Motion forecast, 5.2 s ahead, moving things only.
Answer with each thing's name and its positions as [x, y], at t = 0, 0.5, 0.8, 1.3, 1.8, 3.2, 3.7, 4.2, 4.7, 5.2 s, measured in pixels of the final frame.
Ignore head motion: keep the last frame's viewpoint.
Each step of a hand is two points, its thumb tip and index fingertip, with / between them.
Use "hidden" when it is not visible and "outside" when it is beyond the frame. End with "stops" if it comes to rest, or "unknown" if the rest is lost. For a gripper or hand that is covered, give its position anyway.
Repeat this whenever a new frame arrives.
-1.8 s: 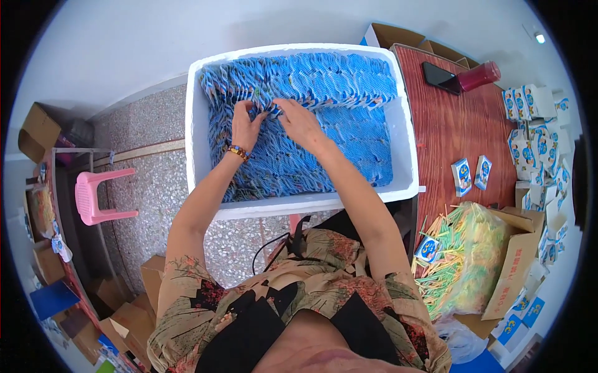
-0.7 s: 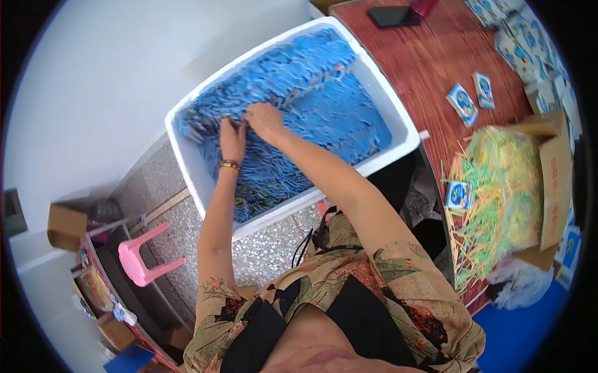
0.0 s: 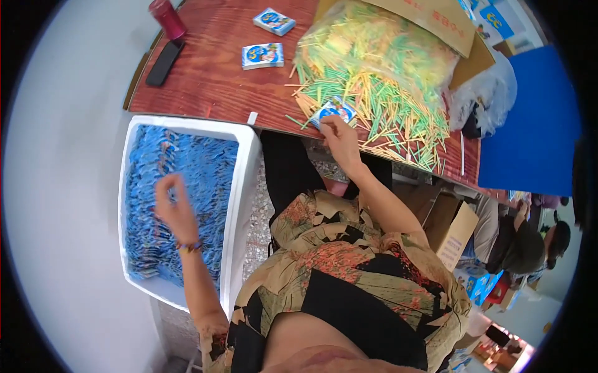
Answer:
blue and white candy packet: [334, 114] [334, 114] [331, 116] [334, 114] [339, 105] [349, 133] [350, 133] [351, 134] [346, 134] [343, 131]
left hand: [179, 180]/[177, 178] [312, 122]/[298, 116] [314, 120]/[301, 115] [316, 111]/[312, 111] [320, 109]/[318, 103] [332, 130]/[333, 127] [328, 127]/[332, 126] [318, 124]/[331, 128] [328, 129]/[331, 127] [313, 125]/[323, 128]
right hand: [323, 126]/[322, 124] [334, 124]/[330, 120] [340, 115]/[336, 110] [341, 114]/[335, 110] [339, 111]/[335, 105] [353, 130]/[353, 133] [357, 126]/[353, 132] [354, 134]/[351, 129] [350, 136]/[346, 133] [371, 129]/[370, 119]

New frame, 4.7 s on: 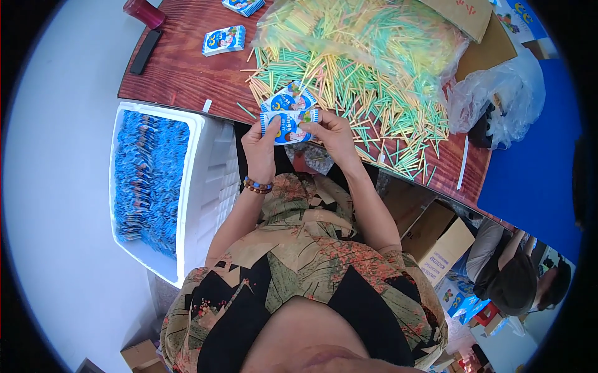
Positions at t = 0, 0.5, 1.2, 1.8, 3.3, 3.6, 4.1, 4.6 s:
blue and white candy packet: [290, 127] [284, 124] [244, 128] [233, 129] [293, 100] [295, 97] [282, 93] [285, 96]
bunch of colored candy sticks: hidden hidden hidden [271, 64] [334, 87] [319, 83] hidden hidden
left hand: [276, 119]/[282, 117] [259, 115]/[272, 117] [224, 127]/[237, 129] [217, 129]/[229, 130] [269, 100]/[283, 100] [272, 95]/[283, 93] [261, 92]/[275, 91] [262, 95]/[275, 94]
right hand: [305, 127]/[302, 124] [319, 123]/[321, 110] [265, 90]/[272, 87] [267, 79]/[271, 76] [329, 85]/[321, 78] [327, 84]/[319, 76] [342, 132]/[337, 124] [341, 116]/[337, 111]

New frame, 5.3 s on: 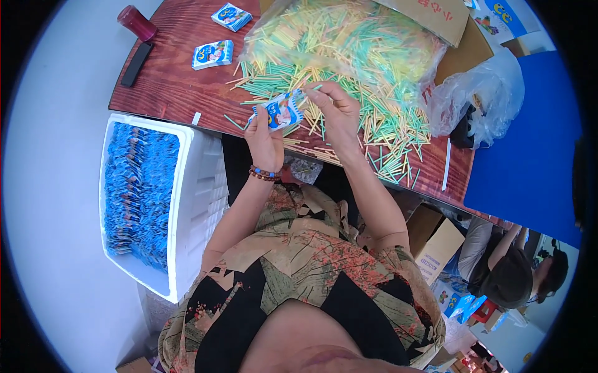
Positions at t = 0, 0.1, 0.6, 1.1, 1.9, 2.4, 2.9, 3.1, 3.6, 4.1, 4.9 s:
blue and white candy packet: [280, 111] [277, 111] [266, 105] [259, 95] [210, 75] stops
blue and white candy packet: [283, 117] [283, 117] [283, 117] [283, 117] [283, 117] [283, 117] [272, 114] [270, 109] [277, 122] [279, 129] [267, 122]
left hand: [259, 108]/[269, 107] [256, 109]/[266, 107] [247, 106]/[262, 98] [243, 99]/[257, 89] [220, 110]/[205, 103] [268, 119]/[253, 114] [263, 109]/[260, 102] [265, 107]/[259, 96] [269, 121]/[271, 114] [269, 123]/[273, 119] [252, 121]/[264, 124]
right hand: [310, 95]/[307, 91] [307, 96]/[304, 91] [295, 92]/[295, 76] [273, 84]/[271, 83] [211, 63]/[217, 57] [285, 115]/[290, 106] [288, 110]/[294, 94] [291, 111]/[292, 107] [291, 124]/[289, 124] [297, 125]/[296, 128] [325, 102]/[330, 101]

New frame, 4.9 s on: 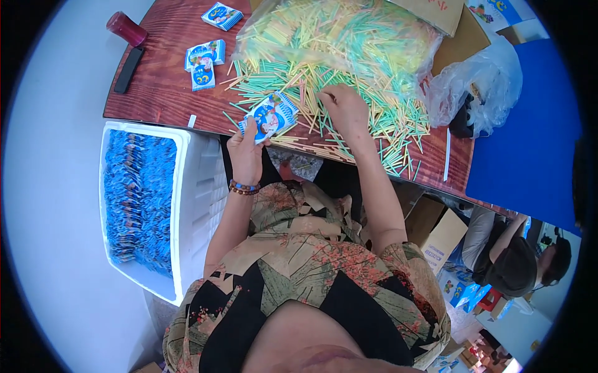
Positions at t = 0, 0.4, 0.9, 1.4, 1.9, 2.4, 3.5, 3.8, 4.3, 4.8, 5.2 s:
blue and white candy packet: [264, 121] [261, 120] [263, 120] [261, 121] [334, 74] [289, 78] [302, 102] [297, 101] [283, 84] [238, 82] [205, 77]
bunch of colored candy sticks: hidden hidden [318, 90] [328, 82] [324, 111] [323, 90] [346, 89] [327, 89] hidden hidden hidden
left hand: [249, 121]/[261, 124] [245, 121]/[256, 121] [250, 121]/[259, 120] [247, 119]/[257, 119] [322, 68]/[328, 74] [273, 79]/[277, 80] [283, 102]/[291, 95] [284, 100]/[293, 91] [265, 91]/[281, 79] [231, 93]/[234, 78] [209, 94]/[190, 92]
right hand: [322, 97]/[327, 96] [307, 98]/[321, 94] [316, 96]/[325, 93] [328, 97]/[335, 98] [317, 104]/[312, 107] [319, 96]/[316, 99] [339, 87]/[329, 78] [331, 84]/[315, 74] [348, 63]/[324, 49] [245, 79]/[246, 79] [209, 69]/[217, 70]

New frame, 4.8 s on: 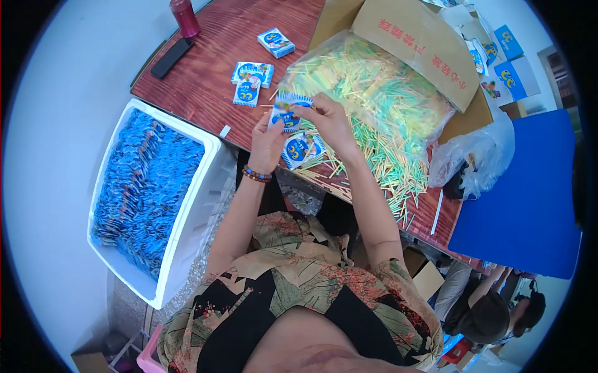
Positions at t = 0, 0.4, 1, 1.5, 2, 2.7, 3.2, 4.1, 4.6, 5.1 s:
blue and white candy packet: [291, 112] [249, 96] stops
blue and white candy packet: [302, 148] [302, 148] [302, 148] [302, 148] [304, 144] [298, 118] [290, 116] [302, 126] stops
left hand: [277, 119]/[282, 107] [250, 113]/[230, 104] [291, 144]/[279, 135] [281, 137]/[267, 128] [284, 130]/[279, 128] [282, 117]/[283, 112] [280, 113]/[283, 110] [304, 145]/[305, 140] [301, 143]/[305, 144] [302, 152]/[305, 149]
right hand: [296, 112]/[295, 111] [254, 89]/[259, 93] [308, 126]/[310, 126] [306, 147]/[316, 136] [313, 154]/[318, 146] [332, 136]/[331, 134] [322, 131]/[317, 127] [324, 153]/[325, 157] [327, 152]/[326, 155] [325, 153]/[330, 165]

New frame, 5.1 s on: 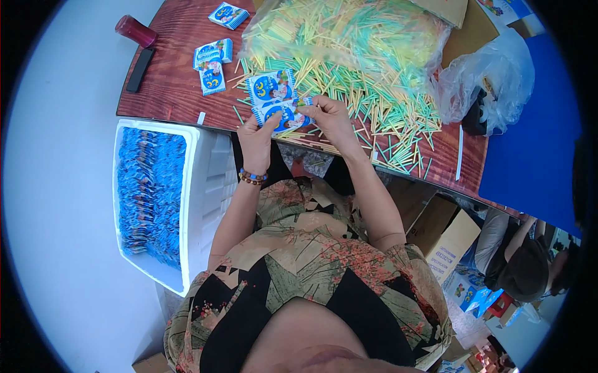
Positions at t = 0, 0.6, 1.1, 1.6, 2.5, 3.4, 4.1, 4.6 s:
blue and white candy packet: [283, 117] [284, 112] [277, 115] [279, 119] [282, 113] [284, 111] [288, 107] [295, 95]
bunch of colored candy sticks: hidden hidden hidden hidden [347, 67] [333, 84] [320, 83] hidden
left hand: [276, 114]/[279, 110] [267, 108]/[278, 109] [261, 112]/[272, 115] [262, 114]/[272, 116] [266, 110]/[274, 110] [276, 104]/[289, 104] [274, 102]/[283, 95] [275, 94]/[285, 86]
right hand: [300, 108]/[311, 119] [301, 123]/[294, 110] [328, 108]/[326, 104] [332, 67]/[337, 65] [338, 73]/[336, 75] [328, 78]/[318, 74] [309, 81]/[305, 69] [319, 80]/[306, 61]

